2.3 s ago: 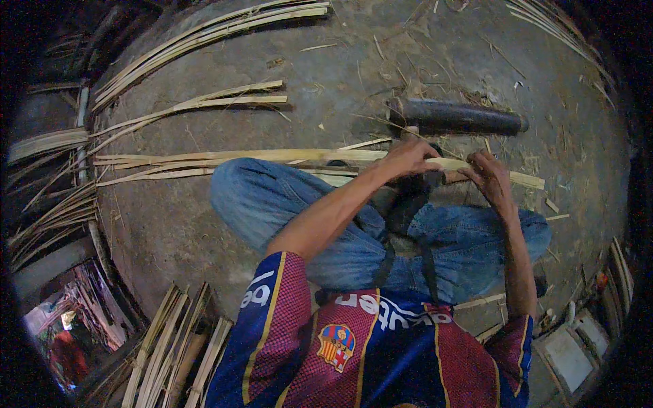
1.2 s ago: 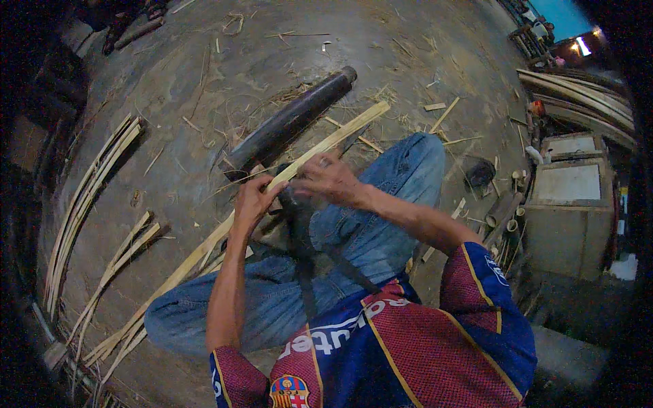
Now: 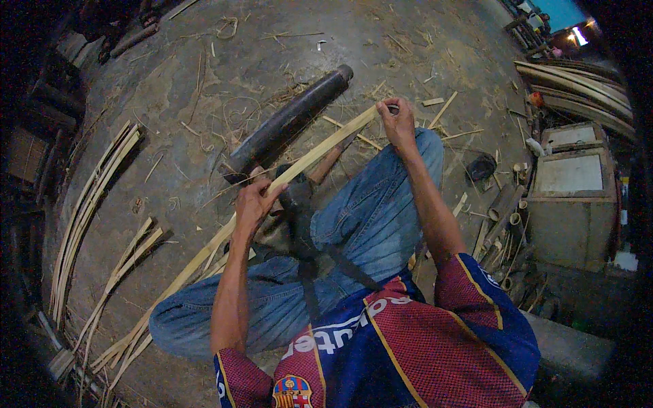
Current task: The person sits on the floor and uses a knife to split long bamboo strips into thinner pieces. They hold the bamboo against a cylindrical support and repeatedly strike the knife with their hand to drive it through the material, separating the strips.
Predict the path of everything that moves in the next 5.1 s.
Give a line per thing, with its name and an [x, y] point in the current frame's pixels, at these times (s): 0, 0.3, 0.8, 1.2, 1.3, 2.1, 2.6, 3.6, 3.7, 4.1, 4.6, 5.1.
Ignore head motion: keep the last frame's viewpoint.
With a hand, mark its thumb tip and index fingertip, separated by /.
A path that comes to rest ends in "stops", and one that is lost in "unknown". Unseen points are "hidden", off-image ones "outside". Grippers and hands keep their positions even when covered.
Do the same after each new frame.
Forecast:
long pale bamboo strips: [225, 231] [225, 232] [236, 247] [248, 252] [249, 253] [265, 252] [260, 252] [265, 248] [254, 251] [228, 248] [202, 236] [216, 249]
thin bamboo sliver: hidden hidden hidden hidden hidden hidden hidden [239, 95] [268, 94] [372, 82] [290, 161] [277, 192]
left hand: [283, 186]/[271, 186] [284, 185]/[272, 188] [299, 193]/[290, 200] [309, 194]/[303, 207] [309, 196]/[304, 211] [317, 205]/[314, 201] [318, 201]/[315, 213] [316, 204]/[314, 210] [309, 203]/[306, 210] [282, 192]/[278, 201] [250, 165]/[251, 175] [272, 174]/[276, 172]
right hand: [379, 105]/[386, 105] [377, 104]/[377, 101] [387, 107]/[380, 107] [394, 104]/[391, 103] [395, 101]/[392, 101] [264, 187]/[264, 180] [322, 127]/[329, 125] [246, 106]/[249, 108] [274, 102]/[275, 106] [376, 84]/[372, 85] [325, 140]/[323, 141] [286, 189]/[281, 193]

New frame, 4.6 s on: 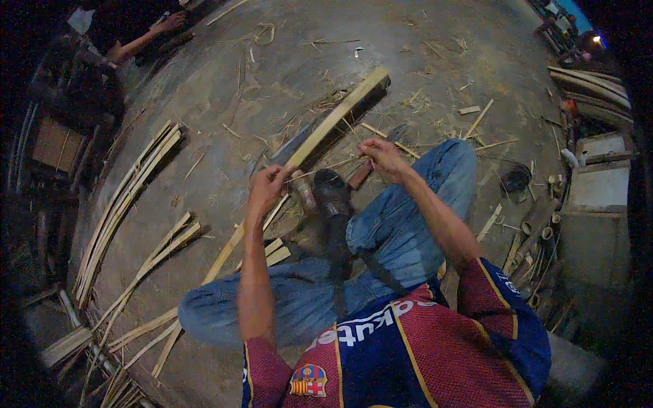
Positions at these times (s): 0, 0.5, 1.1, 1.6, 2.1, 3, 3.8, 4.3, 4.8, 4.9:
long pale bamboo strips: [239, 234] [249, 248] [253, 242] [244, 241] [247, 245] [247, 246] [250, 251] [253, 256] [251, 265] [249, 265]
thin bamboo sliver: [329, 166] [315, 196] [320, 182] [338, 161] [325, 206] [314, 177] [325, 189] [354, 179] [382, 170] [388, 168]
left hand: [289, 168]/[289, 178] [310, 178]/[315, 177] [312, 179]/[315, 180] [308, 178]/[303, 177] [308, 183]/[305, 182] [312, 178]/[310, 177] [317, 188]/[318, 180] [323, 194]/[325, 188] [323, 198]/[324, 198] [327, 200]/[328, 200]
right hand: [363, 147]/[361, 147] [324, 193]/[318, 196] [327, 187]/[326, 186] [348, 173]/[343, 174] [325, 195]/[322, 194] [323, 190]/[322, 189] [336, 196]/[337, 194] [325, 196]/[306, 193] [329, 199]/[324, 193] [332, 197]/[328, 190]

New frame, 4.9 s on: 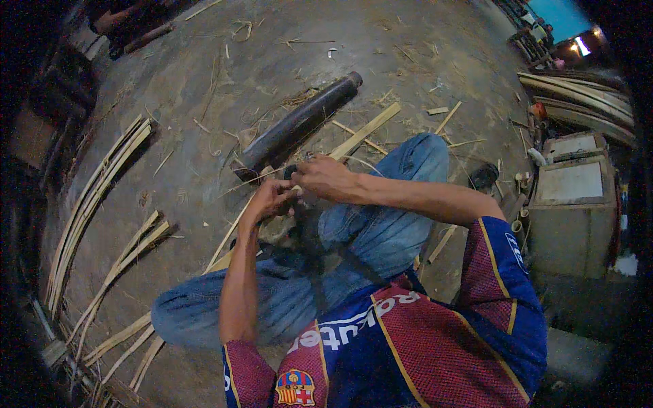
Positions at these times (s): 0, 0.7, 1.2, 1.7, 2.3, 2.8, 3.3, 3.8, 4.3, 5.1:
long pale bamboo strips: [222, 261] [238, 248] [243, 249] [243, 251] [241, 243] [244, 245] [269, 247] [269, 247] [266, 244] [282, 255]
left hand: [300, 194]/[300, 195] [304, 184]/[298, 182] [299, 185]/[299, 180] [303, 187]/[301, 184] [301, 186]/[295, 187] [312, 192]/[305, 192] [319, 194]/[317, 186] [321, 190]/[320, 190] [311, 179]/[313, 180] [337, 192]/[335, 192]
right hand: [305, 191]/[300, 184] [310, 179]/[306, 174] [295, 168]/[296, 167] [296, 178]/[301, 178] [289, 177]/[293, 175] [315, 173]/[316, 169] [314, 188]/[323, 187] [390, 144]/[395, 138] [390, 126]/[402, 108] [423, 140]/[434, 131]

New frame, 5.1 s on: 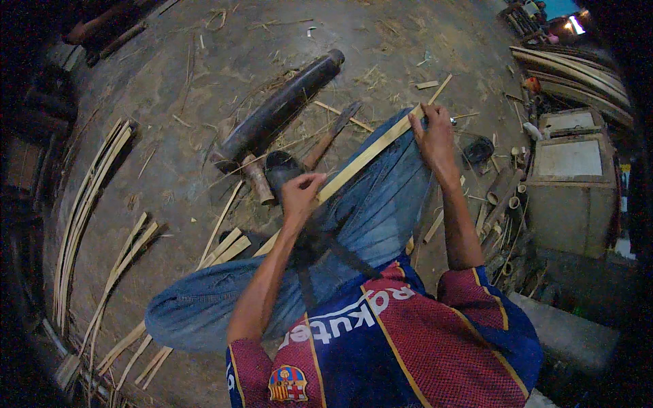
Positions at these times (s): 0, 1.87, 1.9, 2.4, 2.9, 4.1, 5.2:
long pale bamboo strips: [269, 245] [277, 242] [277, 240] [270, 240] [268, 238] [240, 212] [177, 228]
left hand: [322, 176]/[321, 176] [337, 187]/[329, 178] [336, 185]/[328, 177] [328, 177]/[316, 161] [325, 171]/[313, 153] [290, 159]/[283, 164] [287, 155]/[287, 151]
right hand: [412, 117]/[423, 107] [431, 89]/[417, 87] [429, 87]/[414, 85] [348, 171]/[347, 161] [336, 186]/[343, 181] [375, 97]/[373, 96] [313, 132]/[308, 124]

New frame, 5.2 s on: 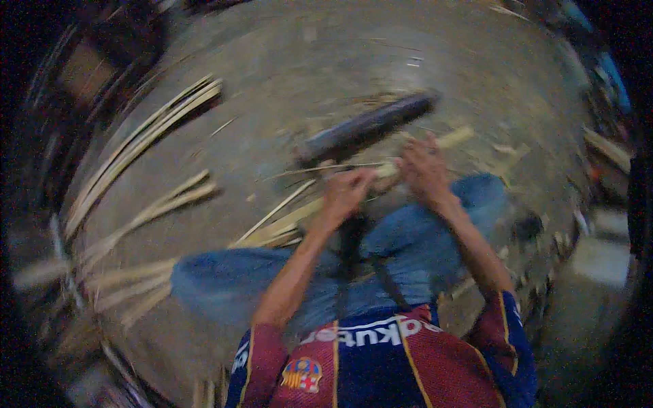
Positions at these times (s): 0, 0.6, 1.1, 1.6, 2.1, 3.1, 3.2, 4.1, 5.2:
long pale bamboo strips: [297, 216] [213, 253] [250, 255] [228, 259] [167, 270] stops
long bamboo strip with dark skin: [153, 211] [153, 211] [153, 211] [153, 211] [153, 211] [172, 179] [187, 186] [259, 159] [272, 166]
left hand: [373, 177]/[372, 173] [352, 190]/[340, 172] [347, 180]/[340, 174] [386, 181]/[378, 174] [254, 126]/[259, 128] [230, 142]/[241, 138] [283, 140]/[291, 139] [267, 173]/[278, 171] [259, 164]/[262, 162]
right hand: [402, 165]/[400, 156] [362, 166]/[365, 161] [348, 211]/[347, 205] [289, 231]/[298, 226] [321, 208]/[318, 201] [397, 145]/[398, 136] [387, 132]/[389, 121] [370, 150]/[374, 141] [450, 136]/[453, 123]

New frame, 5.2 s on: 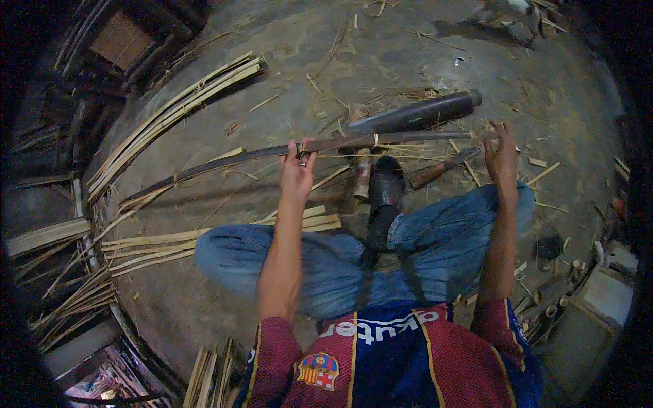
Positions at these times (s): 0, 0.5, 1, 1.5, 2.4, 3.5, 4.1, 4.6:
long bamboo strip with dark skin: [304, 147] [328, 149] [307, 165] [314, 166] [294, 153] [299, 155] [316, 153] [356, 153]
left hand: [291, 144]/[295, 142] [321, 147]/[322, 146] [346, 157]/[353, 159] [353, 158]/[359, 158] [375, 165]/[382, 170] [269, 170]/[265, 166] [219, 181]/[218, 180] [177, 175]/[181, 166]
right hand: [485, 136]/[490, 123] [376, 159]/[374, 152] [361, 202]/[360, 195] [377, 174]/[378, 159] [398, 154]/[397, 141] [449, 153]/[448, 142] stops

